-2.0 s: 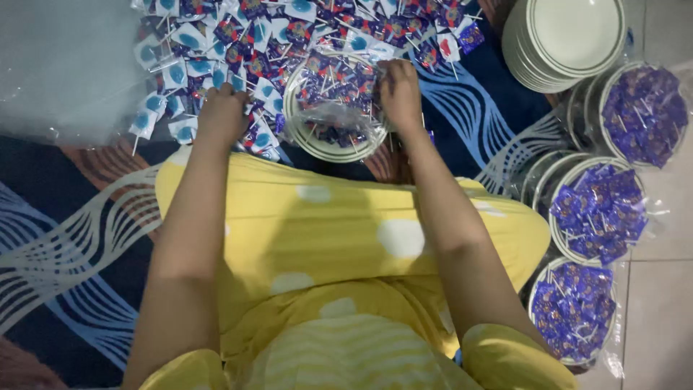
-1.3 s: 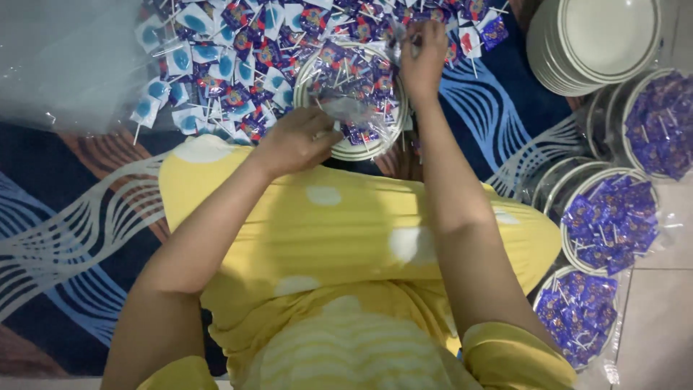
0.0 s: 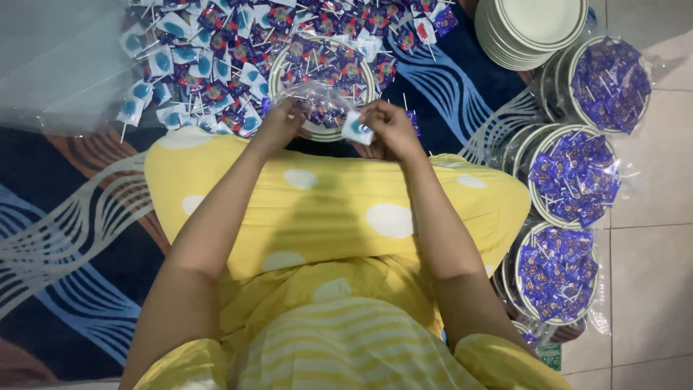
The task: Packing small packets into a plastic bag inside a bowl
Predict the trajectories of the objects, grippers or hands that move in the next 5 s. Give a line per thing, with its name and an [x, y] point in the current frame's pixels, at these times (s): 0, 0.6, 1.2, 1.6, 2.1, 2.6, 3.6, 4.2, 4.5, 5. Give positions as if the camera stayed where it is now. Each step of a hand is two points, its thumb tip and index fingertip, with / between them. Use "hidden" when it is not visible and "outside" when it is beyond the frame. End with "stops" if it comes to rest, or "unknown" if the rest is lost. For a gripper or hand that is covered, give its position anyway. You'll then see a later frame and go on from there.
wrapped lollipop: hidden hidden hidden hidden hidden [231, 92] [319, 115] [325, 115] hidden hidden
wrapped lollipop: hidden [395, 131] [395, 131] [389, 107] [383, 97] [351, 116] [339, 118] hidden hidden hidden
left hand: [312, 118]/[308, 106] [312, 135]/[310, 117] [314, 144]/[314, 121] [245, 88]/[253, 88] [240, 100]/[247, 87] [224, 88]/[220, 77] [304, 114]/[309, 111] [317, 109]/[314, 110] [328, 136]/[339, 125] [301, 108]/[301, 104]
right hand: [361, 120]/[359, 112] [336, 136]/[335, 131] [342, 141]/[342, 119] [388, 110]/[383, 97] [383, 106]/[384, 89] [358, 116]/[356, 106] [358, 122]/[350, 119] [362, 117]/[355, 117] [391, 90]/[382, 68] [398, 101]/[400, 94]

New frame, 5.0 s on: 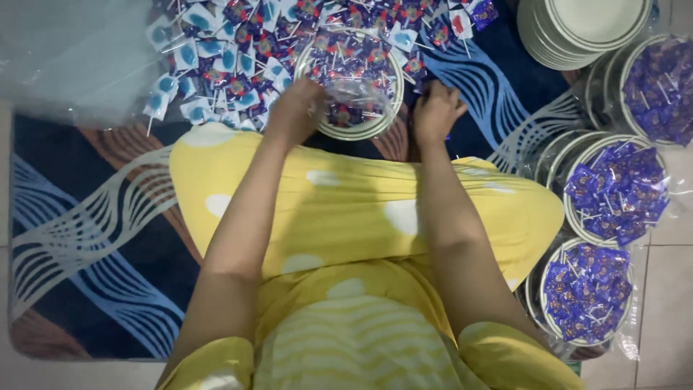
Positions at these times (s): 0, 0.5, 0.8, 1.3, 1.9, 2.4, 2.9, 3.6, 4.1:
wrapped lollipop: hidden hidden hidden [264, 83] [365, 115] hidden hidden hidden hidden
left hand: [321, 105]/[322, 101] [276, 95]/[275, 87] [280, 94]/[281, 85] [265, 90]/[262, 77] [361, 113]/[365, 111] [356, 143]/[354, 121] [306, 122]/[306, 109] [314, 127]/[314, 112] [304, 118]/[301, 113]
right hand: [424, 99]/[427, 91] [388, 120]/[387, 115] [361, 131]/[363, 127] [370, 132]/[370, 117] [371, 133]/[372, 114] [382, 115]/[400, 96] [394, 126]/[394, 121] [393, 138]/[392, 119] [402, 121]/[406, 121]

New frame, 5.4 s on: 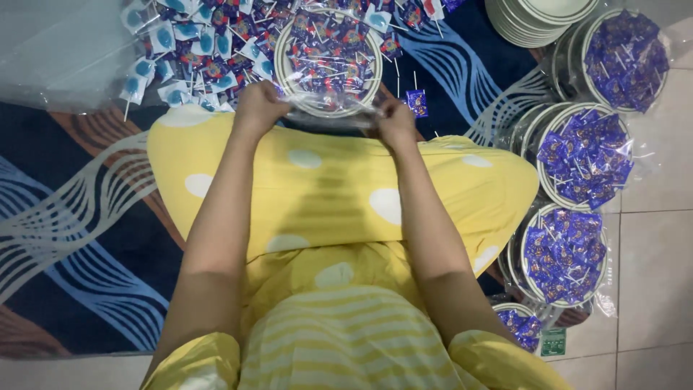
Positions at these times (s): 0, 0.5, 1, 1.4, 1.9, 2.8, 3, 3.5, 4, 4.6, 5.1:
cream bowl of lollipops: [328, 62] [328, 62] [328, 62] [328, 62] [325, 44] [268, 5] [259, 6] [262, 4] [272, 2] [295, 1] [371, 25]
clear plastic bag of lollipops: [328, 68] [327, 69] [328, 68] [332, 72] [337, 59] [303, 22] [293, 25] [295, 30] [300, 28] [324, 32] [365, 46]
left hand: [288, 108]/[278, 101] [291, 114]/[292, 101] [282, 108]/[276, 95] [272, 79]/[268, 78] [285, 67]/[284, 69] [264, 59]/[253, 45] [254, 58]/[242, 51] [254, 54]/[242, 45] [258, 52]/[246, 40] [275, 56]/[268, 42] [310, 56]/[310, 50]
right hand: [381, 116]/[380, 112] [359, 121]/[361, 109] [372, 106]/[381, 99] [391, 116]/[398, 111] [431, 111]/[431, 106] [316, 107]/[332, 83] [347, 114]/[352, 112] [379, 121]/[391, 109] [363, 89]/[370, 83] outside [403, 96]/[395, 90]

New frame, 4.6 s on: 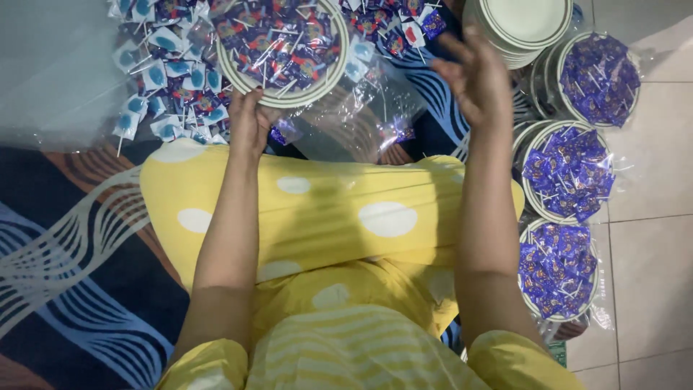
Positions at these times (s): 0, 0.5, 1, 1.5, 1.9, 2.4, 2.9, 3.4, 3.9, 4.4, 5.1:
cream bowl of lollipops: [279, 43] [351, 63] [399, 79] [430, 61] [453, 84] [567, 228] [522, 379] [508, 364] outside outside outside
clear plastic bag of lollipops: [309, 67] [349, 79] [395, 85] [423, 66] [447, 85] [571, 230] [527, 381] [514, 367] outside outside outside
left hand: [262, 92]/[255, 79] [297, 91]/[295, 85] [343, 80]/[350, 66] [344, 104]/[351, 100] [394, 68]/[402, 65] [536, 164]/[545, 133] [501, 336]/[507, 333] [496, 323]/[503, 315] [510, 376]/[524, 368] [543, 356]/[567, 350] [537, 85]/[540, 54]
right hand: [467, 31]/[470, 22] [387, 123]/[380, 117] [458, 74]/[446, 65] [488, 74]/[476, 70] [526, 83]/[511, 69] [609, 276]/[620, 268] outside outside outside outside [662, 144]/[651, 120]

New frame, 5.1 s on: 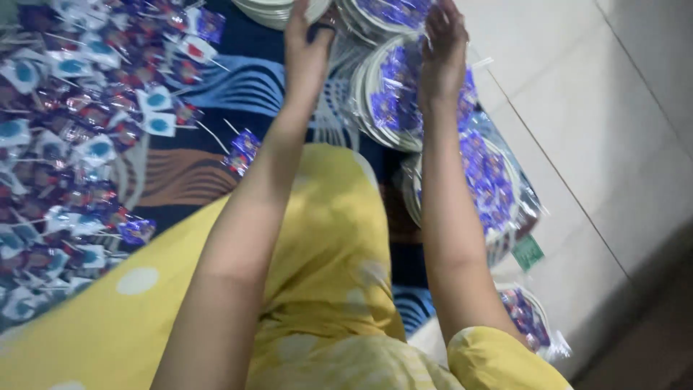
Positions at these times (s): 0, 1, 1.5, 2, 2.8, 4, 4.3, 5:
empty cream bowl with striped rim: hidden outside [177, 156] [168, 173] stops
right hand: [465, 27]/[448, 3] outside [213, 142]/[212, 119] [207, 154]/[204, 130] outside outside outside [153, 172]/[152, 162]

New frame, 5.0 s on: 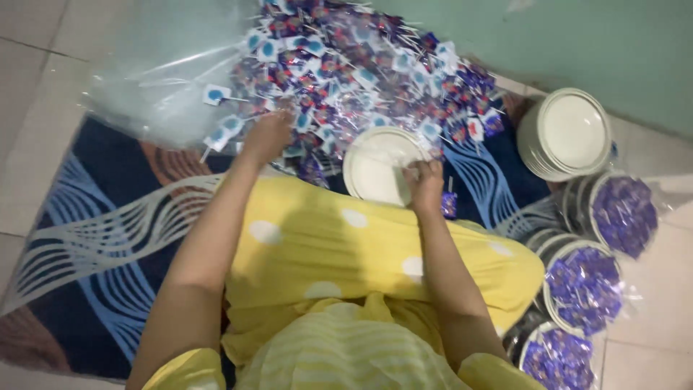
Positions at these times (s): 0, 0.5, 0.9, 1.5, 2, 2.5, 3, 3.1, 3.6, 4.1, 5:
empty cream bowl with striped rim: [387, 167] [387, 167] [398, 173] [393, 189] [407, 186] [402, 175] [437, 135] [446, 133] [460, 140] [472, 154] [472, 154]
clear plastic bag: [352, 103] [403, 120] [419, 135] [411, 90] [411, 99] [421, 114] [435, 132] [442, 139] [456, 155] [455, 162] [456, 165]
left hand: [292, 128]/[295, 105] [355, 159]/[356, 142] [372, 126]/[376, 125] [384, 110]/[384, 102] [382, 111]/[385, 106] [396, 141]/[387, 111] [415, 174]/[405, 146] [425, 198]/[426, 175] [409, 181]/[418, 174] [419, 175]/[416, 170] [414, 164]/[414, 166]
right hand: [401, 169]/[410, 166] [434, 182]/[444, 173] [444, 175]/[437, 177] [446, 178]/[434, 171] [456, 176]/[444, 172] [452, 175]/[442, 170] [439, 180]/[455, 176] [446, 176]/[462, 174] [439, 185]/[455, 175] [467, 205]/[522, 192] [476, 190]/[478, 193]

